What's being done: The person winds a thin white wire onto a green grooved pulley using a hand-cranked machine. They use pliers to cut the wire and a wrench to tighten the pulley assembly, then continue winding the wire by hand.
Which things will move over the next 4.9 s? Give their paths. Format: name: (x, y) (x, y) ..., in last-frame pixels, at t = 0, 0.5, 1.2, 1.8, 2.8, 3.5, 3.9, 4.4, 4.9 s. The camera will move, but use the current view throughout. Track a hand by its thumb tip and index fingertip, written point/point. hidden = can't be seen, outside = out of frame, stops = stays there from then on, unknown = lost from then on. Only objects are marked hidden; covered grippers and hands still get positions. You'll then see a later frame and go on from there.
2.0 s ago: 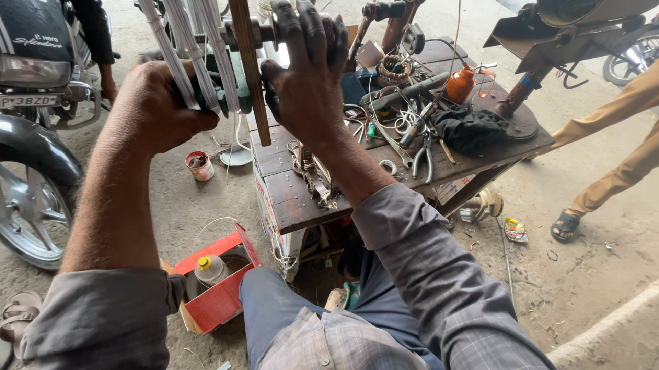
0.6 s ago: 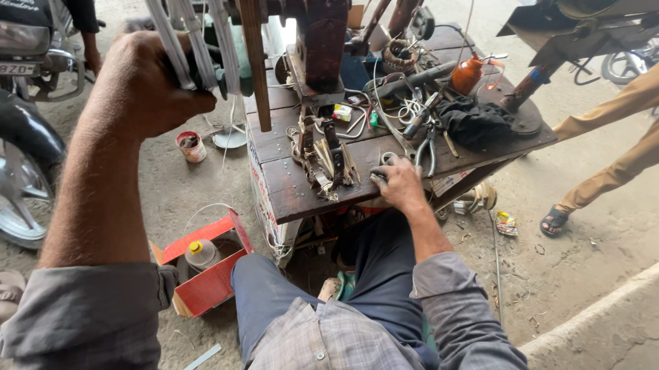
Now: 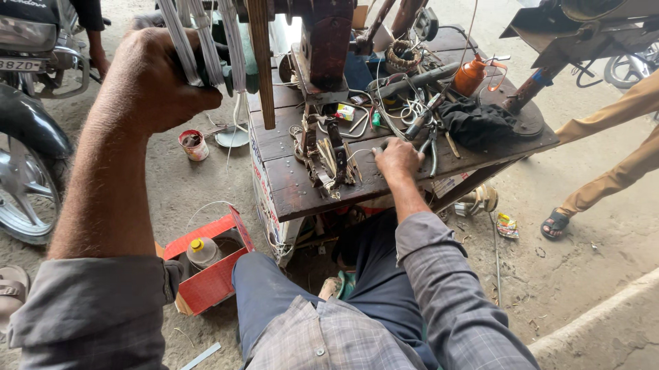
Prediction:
green grooved pulley block: (233, 60) (233, 63) (228, 55) (229, 51) (228, 57) (208, 57) (199, 56) (199, 52) (198, 65)
white wire coils: (208, 43) (212, 46) (211, 29) (212, 25) (210, 21) (174, 18) (168, 14) outside outside
left hand: (215, 95)/(214, 64) (219, 94)/(216, 61) (220, 91)/(213, 66) (220, 85)/(210, 68) (217, 89)/(213, 65) (190, 94)/(185, 64) (181, 94)/(174, 65) (188, 91)/(180, 62) (189, 102)/(184, 63)
right hand: (373, 150)/(381, 148) (368, 167)/(375, 156) (295, 54)/(296, 50) (289, 42)/(277, 45) (379, 125)/(380, 127) (369, 165)/(383, 160) (367, 153)/(368, 155) (250, 150)/(262, 96) (223, 140)/(243, 51)

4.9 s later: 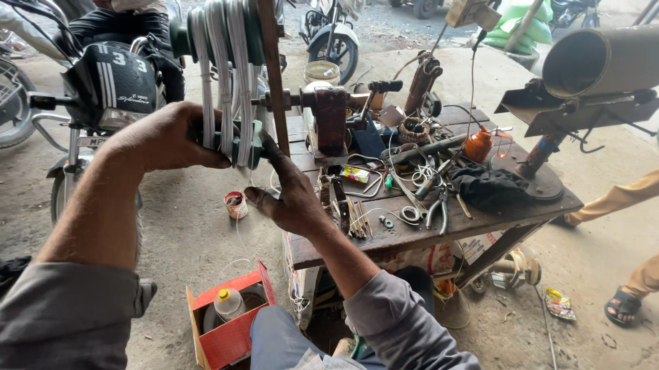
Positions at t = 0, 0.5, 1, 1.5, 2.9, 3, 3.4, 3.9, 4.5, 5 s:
green grooved pulley block: (235, 140) (236, 148) (223, 117) (230, 132) (201, 120) (198, 120) (195, 154) (233, 171) (239, 164) (242, 141)
white wire coils: (224, 82) (215, 79) (207, 65) (215, 82) (168, 83) (165, 85) (155, 109) (193, 132) (195, 130) (189, 116)
left hand: (225, 165)/(227, 139) (235, 142)/(225, 130) (209, 106)/(209, 100) (224, 125)/(224, 127) (165, 95)/(182, 105) (160, 94)/(179, 104) (159, 141)/(171, 149) (235, 189)/(235, 172) (242, 185)/(237, 168) (247, 168)/(238, 152)
right hand: (246, 193)/(266, 130) (232, 168)/(256, 117) (220, 140)/(244, 84) (203, 173)/(266, 104) (195, 153)/(225, 70) (194, 156)/(221, 71) (190, 182)/(213, 117) (233, 194)/(251, 150) (233, 197)/(258, 150) (253, 205)/(276, 164)

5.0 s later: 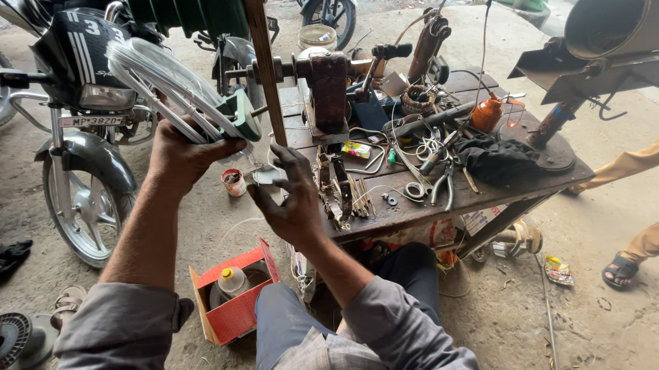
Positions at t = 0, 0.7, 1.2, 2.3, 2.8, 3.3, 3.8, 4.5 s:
green grooved pulley block: (232, 117) (242, 112) (243, 114) (253, 110) stops
white wire coils: (170, 90) (198, 76) (205, 93) (215, 87) (217, 92) (215, 83) (209, 71) (216, 72)
left hand: (240, 147)/(229, 129) (248, 140)/(239, 114) (251, 144)/(239, 122) (258, 141)/(247, 118) stops
right hand: (249, 188)/(271, 142) (352, 234)/(355, 220) (405, 209)/(410, 203) (392, 205)/(394, 195) (389, 198)/(395, 197) (320, 128)/(322, 119) (288, 109)/(301, 103) (293, 130)/(286, 101)

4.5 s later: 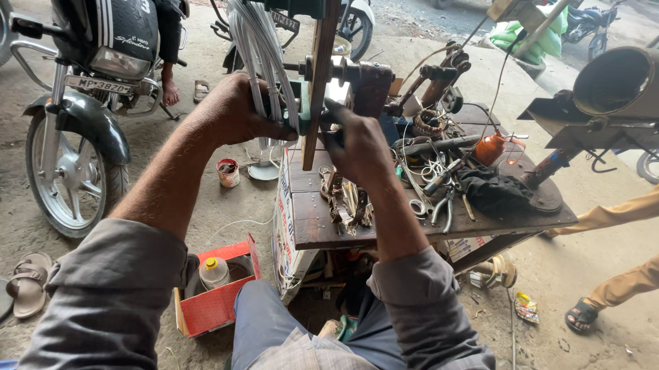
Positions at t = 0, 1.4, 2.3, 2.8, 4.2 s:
right hand: (324, 131)/(322, 102) (337, 115)/(342, 106) (343, 101)/(340, 102) (343, 103)/(339, 105) (346, 101)/(340, 94)

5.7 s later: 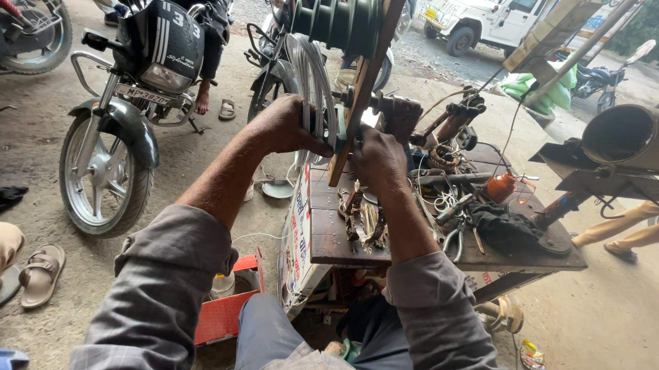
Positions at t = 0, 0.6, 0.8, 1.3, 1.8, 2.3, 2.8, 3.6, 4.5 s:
green grooved pulley block: (332, 125) (332, 126) (330, 126) (327, 131) (331, 128) (334, 123) (333, 133) (323, 131) (310, 135)
white wire coils: (312, 87) (310, 88) (312, 89) (310, 92) (309, 86) (316, 85) (315, 107) (309, 117) (288, 129)
left hand: (327, 156)/(325, 133) (328, 155)/(325, 134) (324, 155)/(324, 133) (324, 155)/(323, 135) (326, 154)/(324, 133) (333, 151)/(330, 130) (323, 155)/(313, 138) (316, 157)/(312, 136) (304, 163)/(307, 142)
right hand: (356, 145)/(358, 133) (362, 166)/(380, 137) (347, 165)/(363, 141) (346, 181)/(359, 154) (343, 187)/(362, 157) (351, 175)/(368, 143) (377, 208)/(380, 193) (429, 222)/(438, 220) (473, 237)/(478, 242)

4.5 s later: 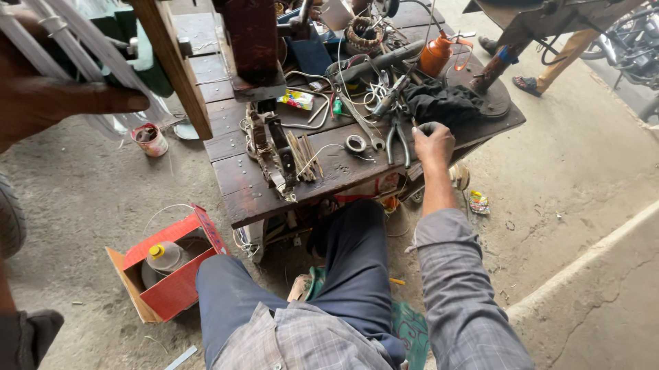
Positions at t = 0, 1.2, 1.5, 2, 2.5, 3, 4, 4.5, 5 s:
green grooved pulley block: (124, 57) (139, 34) (132, 19) (136, 27) (136, 42) (139, 44) (141, 35) (145, 34) (138, 30)
white wire coils: (72, 57) outside outside outside (81, 11) (81, 13) outside outside outside
steel open-ended wrench: hidden hidden hidden (427, 116) (430, 122) (307, 118) (229, 12) (229, 81) outside
left hand: (137, 108)/(129, 70) (156, 87)/(136, 53) (160, 84)/(140, 46) (163, 83)/(140, 42) (154, 91)/(140, 49) (153, 92)/(126, 50) (157, 90)/(137, 52) stops
right hand: (410, 124)/(417, 128) (403, 119)/(405, 102) (404, 120)/(407, 109) (416, 94)/(429, 76) (428, 107)/(441, 105) (307, 123)/(311, 114) outside (225, 88)/(236, 78) outside

